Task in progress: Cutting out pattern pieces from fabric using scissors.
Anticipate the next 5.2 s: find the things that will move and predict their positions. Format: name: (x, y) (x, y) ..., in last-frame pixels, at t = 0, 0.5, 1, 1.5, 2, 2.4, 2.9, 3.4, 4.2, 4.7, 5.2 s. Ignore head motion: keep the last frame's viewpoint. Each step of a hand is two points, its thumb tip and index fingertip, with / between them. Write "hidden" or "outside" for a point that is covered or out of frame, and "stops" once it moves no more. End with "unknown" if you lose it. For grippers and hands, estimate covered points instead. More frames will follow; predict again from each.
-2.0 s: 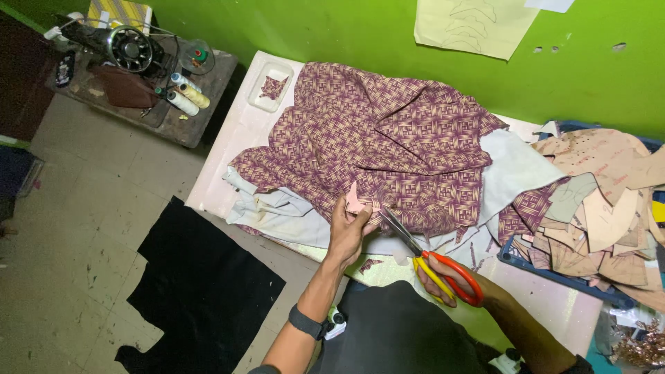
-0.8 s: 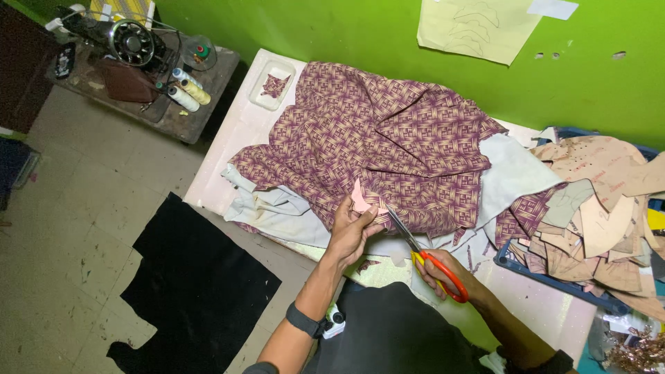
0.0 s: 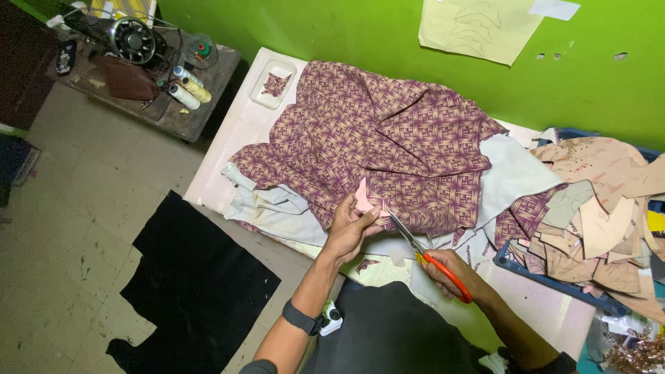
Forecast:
small pink pattern template: (364, 197) (370, 203) (372, 205) (374, 206) (375, 211) (376, 210) (379, 210) (380, 213) (384, 216) (384, 215) (387, 228)
left hand: (376, 209)/(372, 192) (381, 216)/(378, 200) (381, 219)/(375, 205) (379, 223)/(372, 209) (381, 225)/(372, 211) (384, 227)/(375, 210) (383, 231)/(378, 210) (376, 221)/(378, 213) (380, 223)/(385, 209) (380, 220)/(384, 208) (383, 230)/(386, 217)
right hand: (425, 264)/(430, 274) (424, 269)/(435, 276) (425, 271)/(437, 278) (423, 273)/(441, 279) (422, 274)/(438, 281) (420, 274)/(434, 280) (419, 273)/(434, 277) (422, 274)/(438, 279) (420, 272)/(430, 275) (419, 267)/(427, 273) (427, 278)/(434, 278)

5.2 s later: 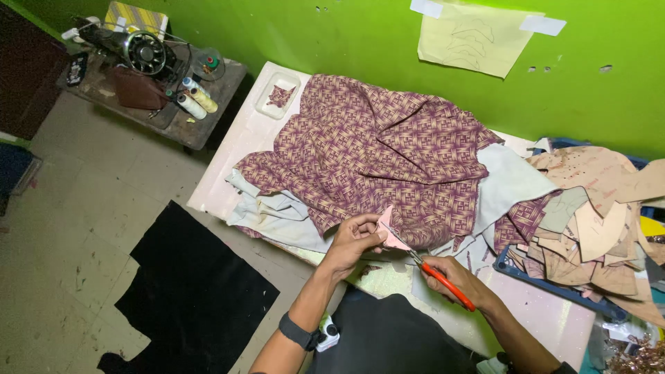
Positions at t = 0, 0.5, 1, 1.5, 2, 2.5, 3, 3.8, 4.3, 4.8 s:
scissors with orange and yellow handles: (424, 266) (424, 268) (423, 257) (424, 255) (425, 255) (425, 258) (426, 263) (428, 262) (423, 254) (417, 233)
small pink pattern template: (389, 231) (389, 230) (390, 217) (393, 213) (396, 215) (401, 220) (405, 229) (411, 232) (410, 225) (402, 208)
left hand: (385, 233)/(388, 221) (387, 237)/(390, 219) (390, 222)/(388, 202) (388, 217)/(386, 200) (395, 218)/(392, 199) (399, 223)/(396, 202) (403, 232)/(399, 208) (408, 237)/(404, 207) (407, 229)/(404, 201) (402, 211)/(399, 182)
right hand: (427, 280)/(434, 282) (420, 279)/(430, 286) (422, 266)/(426, 274) (422, 264)/(428, 272) (427, 266)/(425, 272) (426, 269)/(426, 274) (429, 275)/(425, 281) (433, 274)/(426, 281) (428, 263)/(418, 273) (420, 242)/(415, 254)

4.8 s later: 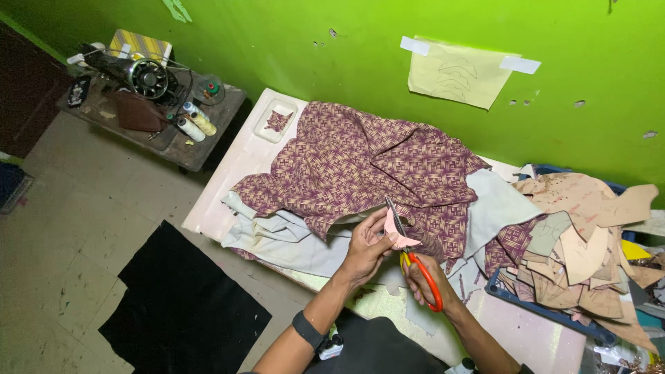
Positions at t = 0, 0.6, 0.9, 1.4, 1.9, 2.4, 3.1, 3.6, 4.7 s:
scissors with orange and yellow handles: (410, 256) (445, 228) (448, 220) (457, 233) (483, 223) (483, 222) (457, 265) (443, 270) (448, 272)
small pink pattern template: (397, 232) (393, 230) (405, 250) (409, 242) (423, 218) (424, 229) (397, 205) (406, 213) (408, 219)
small purple patterned fabric cutout: hidden hidden hidden hidden (431, 210) (435, 224) (393, 196) (405, 205) (413, 211)
left hand: (396, 235)/(393, 207) (384, 226)/(372, 185) (403, 248)/(402, 192) (414, 235)/(417, 190) (433, 226)/(433, 216) (431, 238)/(430, 229) (407, 214)/(408, 205) (415, 222)/(415, 209) (414, 227)/(416, 220)
right hand: (414, 265)/(409, 277) (430, 238)/(437, 245) (423, 237)/(436, 232) (432, 250)/(442, 244) (444, 235)/(459, 231) (448, 234)/(464, 231) (455, 280)/(441, 267) (436, 284)/(430, 273) (448, 289)/(449, 287)

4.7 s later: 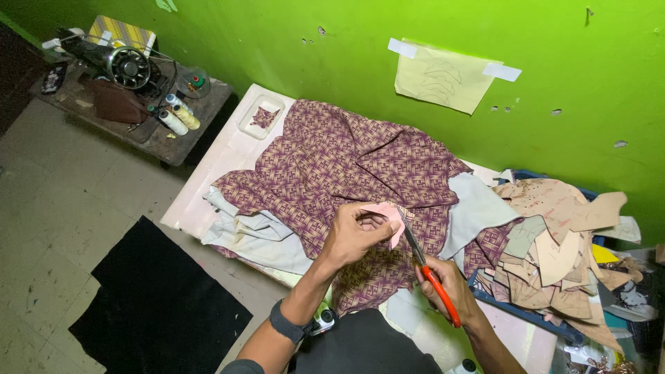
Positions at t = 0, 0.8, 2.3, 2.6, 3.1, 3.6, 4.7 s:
scissors with orange and yellow handles: (425, 269) (425, 270) (430, 266) (451, 243) (454, 237) (421, 260) (414, 262)
small pink pattern template: (389, 215) (394, 223) (391, 224) (400, 244) (405, 238) (387, 214) (389, 216)
left hand: (394, 223)/(396, 217) (402, 233)/(403, 227) (395, 231)/(398, 221) (402, 255)/(404, 246) (407, 254)/(406, 240) (389, 220)/(391, 214) (390, 221)/(393, 215)
right hand: (425, 284)/(426, 284) (426, 287)/(422, 279) (419, 278)/(426, 279) (416, 257)/(433, 252) (418, 247)/(436, 244) (408, 268)/(415, 267) (416, 278)/(407, 279)

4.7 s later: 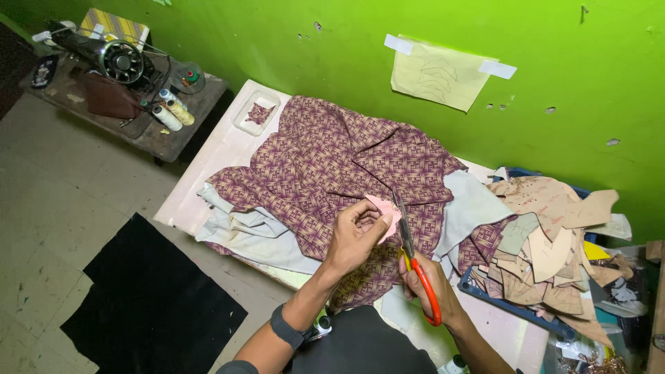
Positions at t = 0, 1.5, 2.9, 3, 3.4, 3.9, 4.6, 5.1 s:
scissors with orange and yellow handles: (412, 260) (419, 271) (418, 267) (418, 266) (419, 267) (415, 272) (445, 270) (473, 308)
small pink pattern template: (388, 214) (388, 220) (398, 224) (399, 225) (400, 229) (399, 232) (396, 250) (426, 284)
left hand: (389, 219)/(391, 214) (388, 226)/(384, 225) (398, 230)/(395, 229) (398, 230)/(396, 230) (401, 233)/(399, 234) (400, 236)/(398, 235) (397, 253)/(388, 252) (420, 291)/(423, 286)
right hand: (414, 276)/(404, 277) (417, 282)/(422, 285) (419, 284)/(416, 280) (419, 284)/(415, 280) (420, 282)/(417, 280) (423, 289)/(413, 283) (437, 281)/(452, 274) (456, 323)/(474, 315)

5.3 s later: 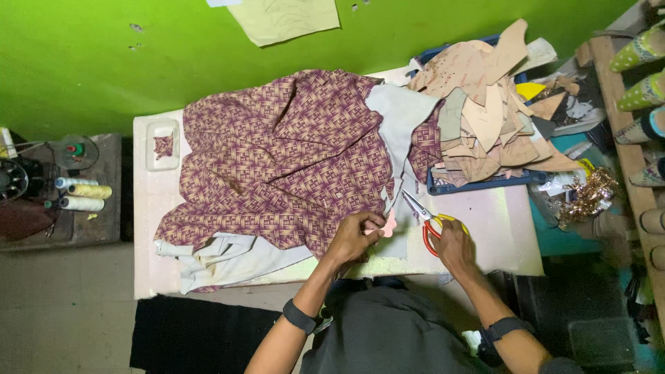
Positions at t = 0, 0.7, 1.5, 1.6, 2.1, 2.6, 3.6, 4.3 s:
scissors with orange and yellow handles: (429, 219) (426, 218) (429, 240) stops
small pink pattern template: (389, 225) (378, 220) (365, 222) (366, 223) (362, 219) (361, 218) (415, 245) hidden
small purple patterned fabric cutout: hidden hidden hidden hidden (359, 222) (358, 220) (342, 225) (350, 227)
left hand: (381, 233)/(382, 225) (368, 224)/(371, 217) (366, 229)/(362, 212) (363, 230)/(363, 215) (364, 232)/(362, 211) (362, 228)/(355, 197) (352, 232)/(352, 218) (338, 228)/(339, 226)
right hand: (430, 235)/(443, 218) (432, 237)/(442, 217) (374, 237)/(368, 220) (372, 240)/(369, 221) (371, 238)/(368, 219) (375, 229)/(370, 216) (405, 226)/(404, 218) (365, 228)/(365, 216)

